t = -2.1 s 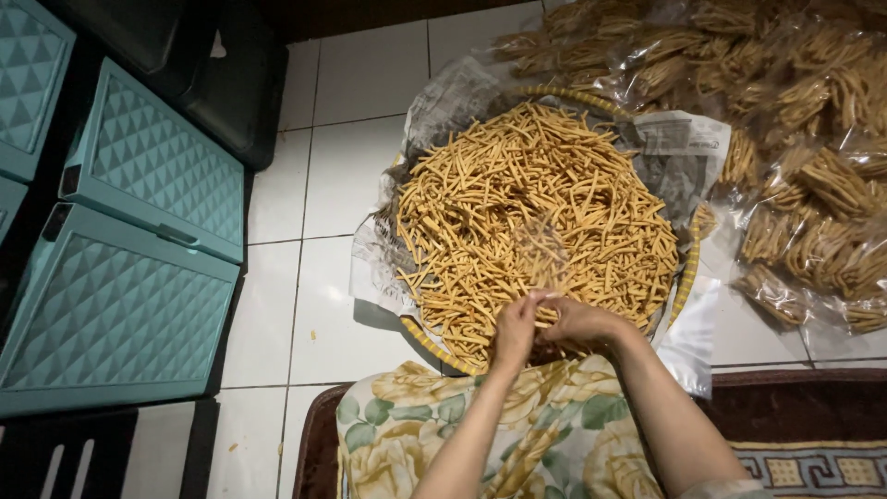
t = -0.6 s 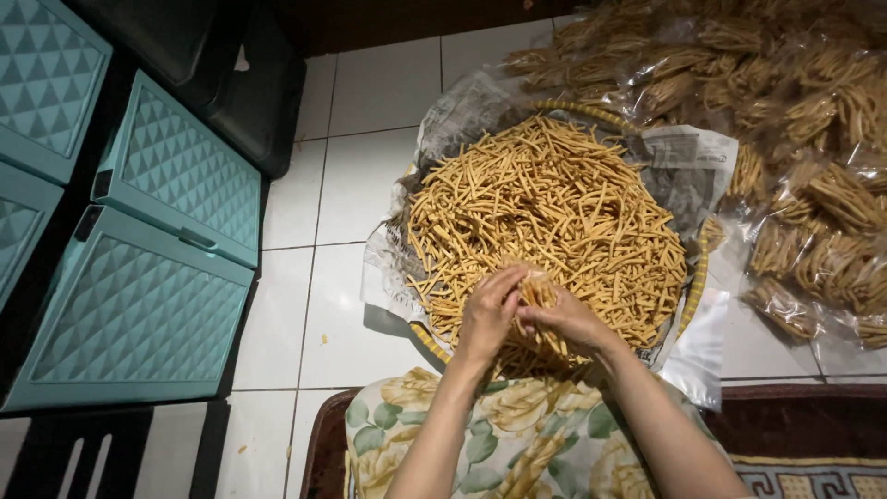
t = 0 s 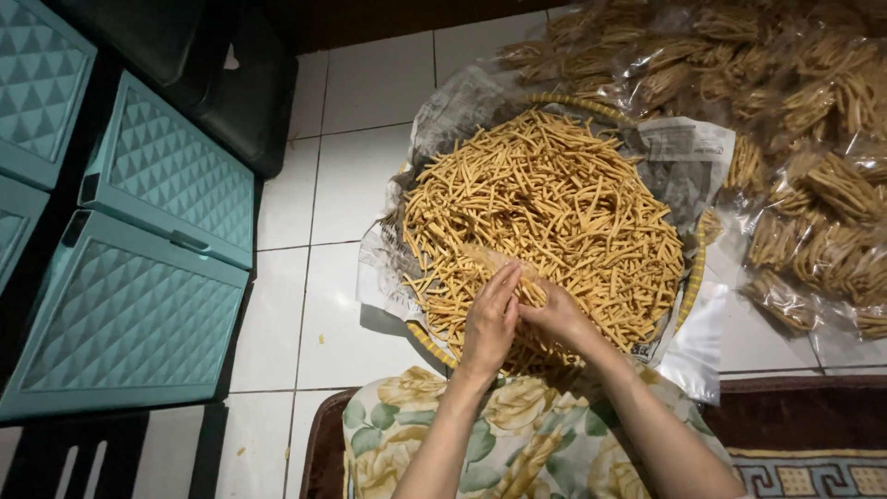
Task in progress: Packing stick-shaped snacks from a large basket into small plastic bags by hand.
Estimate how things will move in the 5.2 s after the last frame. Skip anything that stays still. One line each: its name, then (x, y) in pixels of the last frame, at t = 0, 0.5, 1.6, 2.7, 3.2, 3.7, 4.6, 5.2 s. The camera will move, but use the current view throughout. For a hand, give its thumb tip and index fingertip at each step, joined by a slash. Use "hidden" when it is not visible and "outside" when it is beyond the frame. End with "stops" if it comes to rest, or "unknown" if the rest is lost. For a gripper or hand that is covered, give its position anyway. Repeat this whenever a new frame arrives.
small clear plastic bag: (502, 272) (495, 258) (512, 276) (512, 283) (508, 279) (508, 273) (510, 269) (528, 311)
handful of yellow snack sticks: (528, 291) (530, 294) (538, 303) (546, 321) (529, 295) (522, 286) (507, 273) (521, 321)
left hand: (516, 301)/(523, 269) (525, 302)/(548, 272) (538, 321)/(537, 292) (522, 325)/(540, 302) (515, 305)/(529, 280) (519, 308)/(535, 282) (493, 281)/(485, 238) (525, 354)/(518, 313)
right hand: (514, 307)/(525, 288) (506, 322)/(517, 296) (526, 315)/(527, 310) (523, 320)/(531, 262) (523, 328)/(520, 307) (517, 324)/(524, 269) (513, 286)/(519, 286) (545, 284)/(530, 284)

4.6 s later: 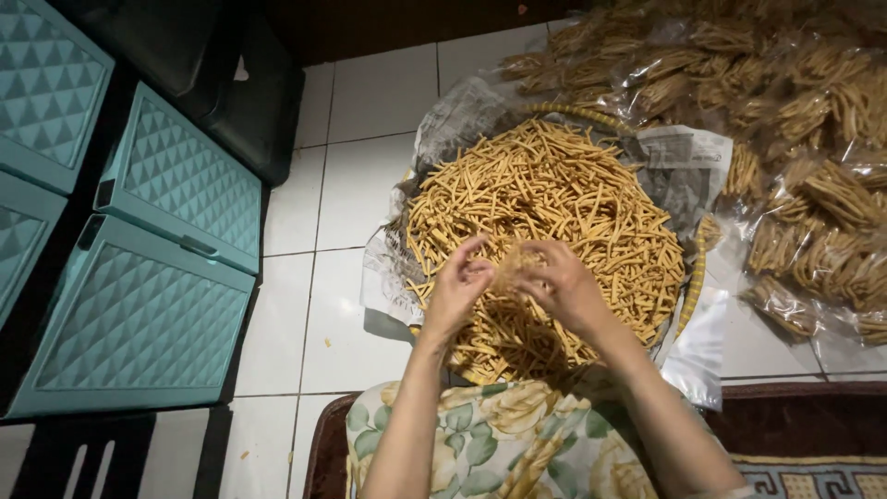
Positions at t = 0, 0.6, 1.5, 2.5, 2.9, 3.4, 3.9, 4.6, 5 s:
small clear plastic bag: (511, 272) (529, 313) (518, 324) (506, 336) (492, 306) (465, 292) (457, 299) (475, 306) (478, 306)
handful of yellow snack sticks: (509, 276) (523, 322) (514, 329) (502, 346) (488, 325) (469, 313) (462, 317) (477, 321) (478, 321)
left hand: (495, 283)/(487, 241) (527, 355)/(520, 315) (527, 356)/(519, 327) (522, 346)/(528, 329) (503, 331)/(508, 319) (478, 319)/(484, 291) (470, 317)/(472, 277) (488, 323)/(489, 288) (492, 326)/(492, 288)
right hand: (515, 288)/(520, 288) (545, 286)/(531, 286) (531, 310)/(523, 312) (521, 321)/(517, 319) (581, 262)/(583, 266) (586, 306)/(591, 303) (568, 306)/(564, 298) (579, 287)/(586, 274) (587, 291)/(587, 286)

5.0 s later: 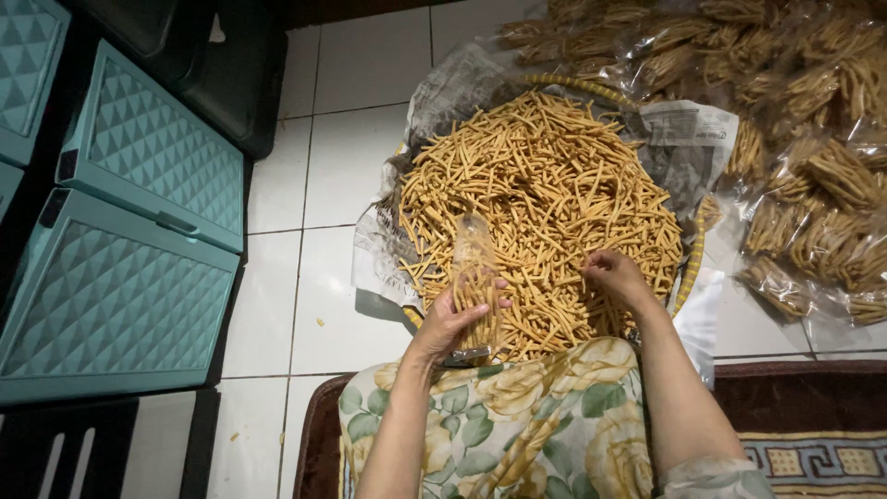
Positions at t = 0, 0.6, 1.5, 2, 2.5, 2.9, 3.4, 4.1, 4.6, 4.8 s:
small clear plastic bag: (474, 288) (481, 285) (511, 295) (512, 292) (520, 300) (518, 317) stops
handful of yellow snack sticks: (474, 304) (481, 306) (500, 309) (498, 305) hidden hidden hidden hidden hidden hidden
small bunch of yellow snack sticks: (589, 270) (571, 284) (570, 231) (550, 259) (532, 293) hidden hidden hidden hidden hidden
left hand: (489, 308)/(488, 269) (494, 316)/(496, 276) (508, 338)/(505, 293) (503, 328)/(505, 281) (504, 338)/(510, 294) (522, 349)/(524, 304) (525, 357)/(521, 310) (524, 346)/(523, 308) (514, 341)/(518, 291) (526, 343)/(529, 303)
right hand: (583, 272)/(583, 266) (582, 293)/(575, 279) (592, 239)/(595, 223) (575, 260)/(569, 243) (556, 291)/(544, 282) (544, 299)/(525, 294) (542, 291)/(519, 294) (537, 288)/(518, 285) (533, 282)/(516, 288) (529, 302)/(516, 302)

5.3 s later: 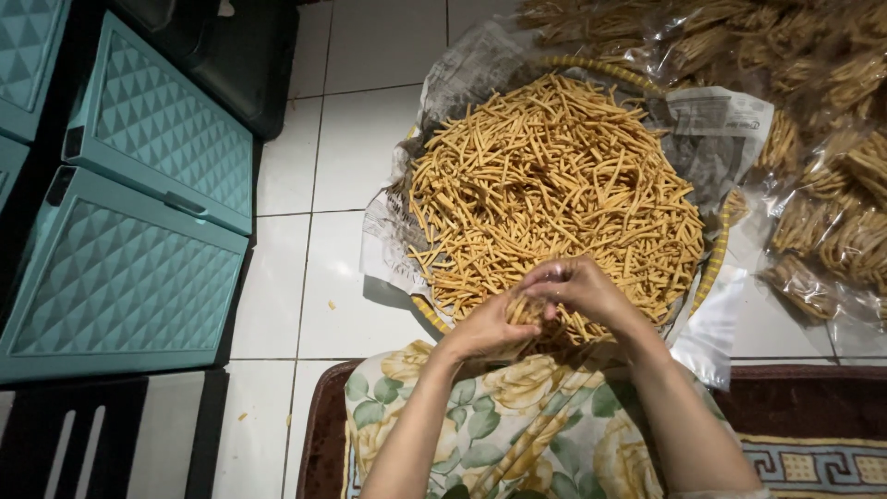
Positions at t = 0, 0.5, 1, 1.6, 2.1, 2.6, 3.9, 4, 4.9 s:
small clear plastic bag: (525, 310) (520, 306) (479, 279) (470, 275) (476, 281) (509, 299) (503, 319) (502, 319) (497, 300)
yellow snack stick: hidden hidden hidden (545, 279) (531, 263) (583, 235) hidden hidden hidden
left hand: (537, 338)/(534, 288) (536, 335)/(536, 297) (493, 297)/(492, 273) (488, 289)/(483, 255) (490, 298)/(484, 269) (505, 334)/(509, 291) (504, 320)/(507, 289) (507, 327)/(508, 293) (508, 312)/(507, 295)
right hand: (528, 292)/(521, 287) (540, 281)/(530, 280) (567, 275)/(566, 266) (543, 288)/(547, 288) (542, 276)/(540, 267) (604, 225)/(603, 213) (526, 261)/(512, 290) (527, 261)/(523, 301) (558, 253)/(555, 241)

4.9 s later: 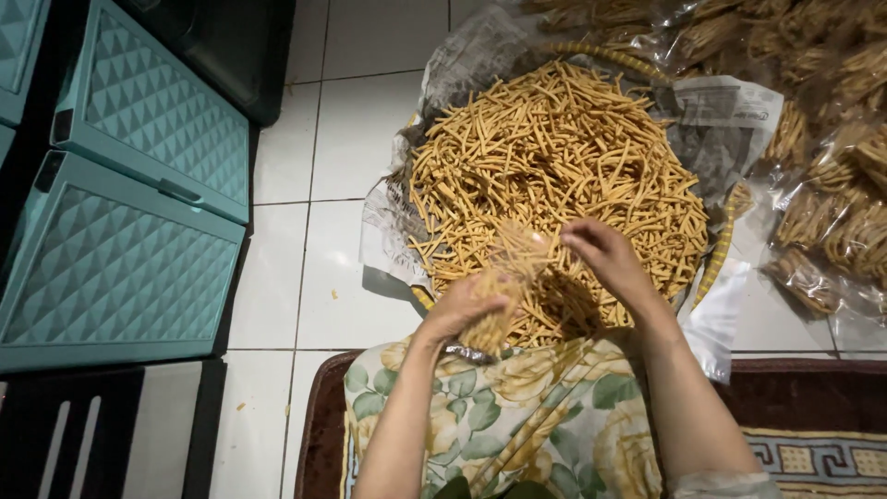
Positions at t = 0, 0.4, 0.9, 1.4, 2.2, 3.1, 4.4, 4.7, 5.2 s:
small clear plastic bag: (499, 291) (476, 274) (489, 278) (522, 301) (507, 315) (502, 318) (500, 276) (485, 263) (481, 266)
yellow snack stick: hidden hidden (567, 264) (587, 228) (529, 284) hidden hidden hidden hidden
left hand: (511, 303)/(510, 286) (485, 279)/(486, 256) (493, 296)/(497, 263) (516, 316)/(525, 280) (516, 298)/(525, 277) (512, 307)/(517, 286) (504, 320)/(495, 275) (483, 305)/(474, 268) (498, 321)/(482, 281)
right hand: (562, 244)/(559, 231) (547, 306)/(544, 295) (580, 241)/(579, 230) (613, 212)/(618, 204) (542, 277)/(541, 263) (530, 282)/(524, 287) (583, 230)/(582, 226) (559, 270)/(559, 261) (546, 265)/(548, 256)

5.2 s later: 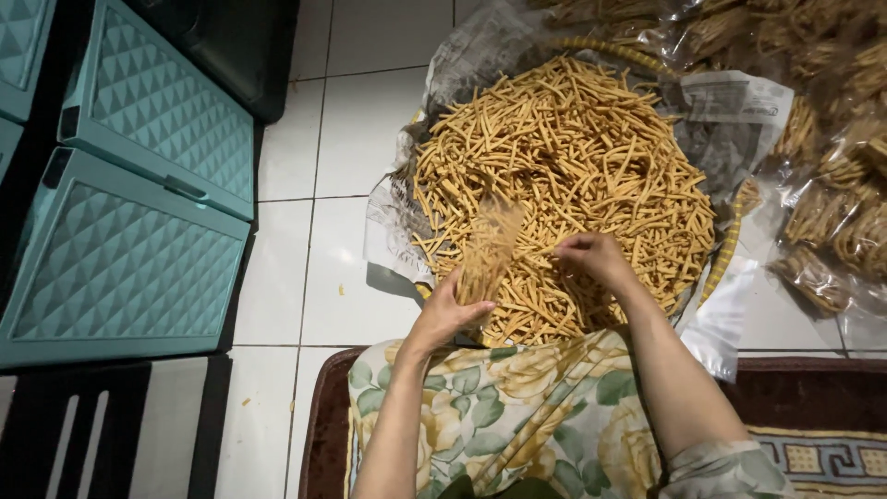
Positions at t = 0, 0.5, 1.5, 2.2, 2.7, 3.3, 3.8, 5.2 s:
small clear plastic bag: (486, 263) (509, 267) (520, 280) (520, 289) (514, 297) (520, 300) (525, 294) (567, 337)
yellow snack stick: (549, 254) (600, 208) (526, 262) hidden hidden hidden hidden hidden
left hand: (503, 319)/(487, 279) (507, 320)/(492, 279) (505, 319)/(501, 277) (526, 321)/(510, 280) (529, 317)/(522, 280) (515, 303)/(515, 284) (527, 301)/(529, 286) (570, 325)/(579, 306)
right hand: (552, 264)/(553, 255) (627, 205)/(632, 196) (545, 259)/(540, 250) (534, 265)/(527, 265) (525, 281)/(516, 276) (546, 266)/(541, 259) (588, 218)/(586, 206) (612, 270)/(586, 254)

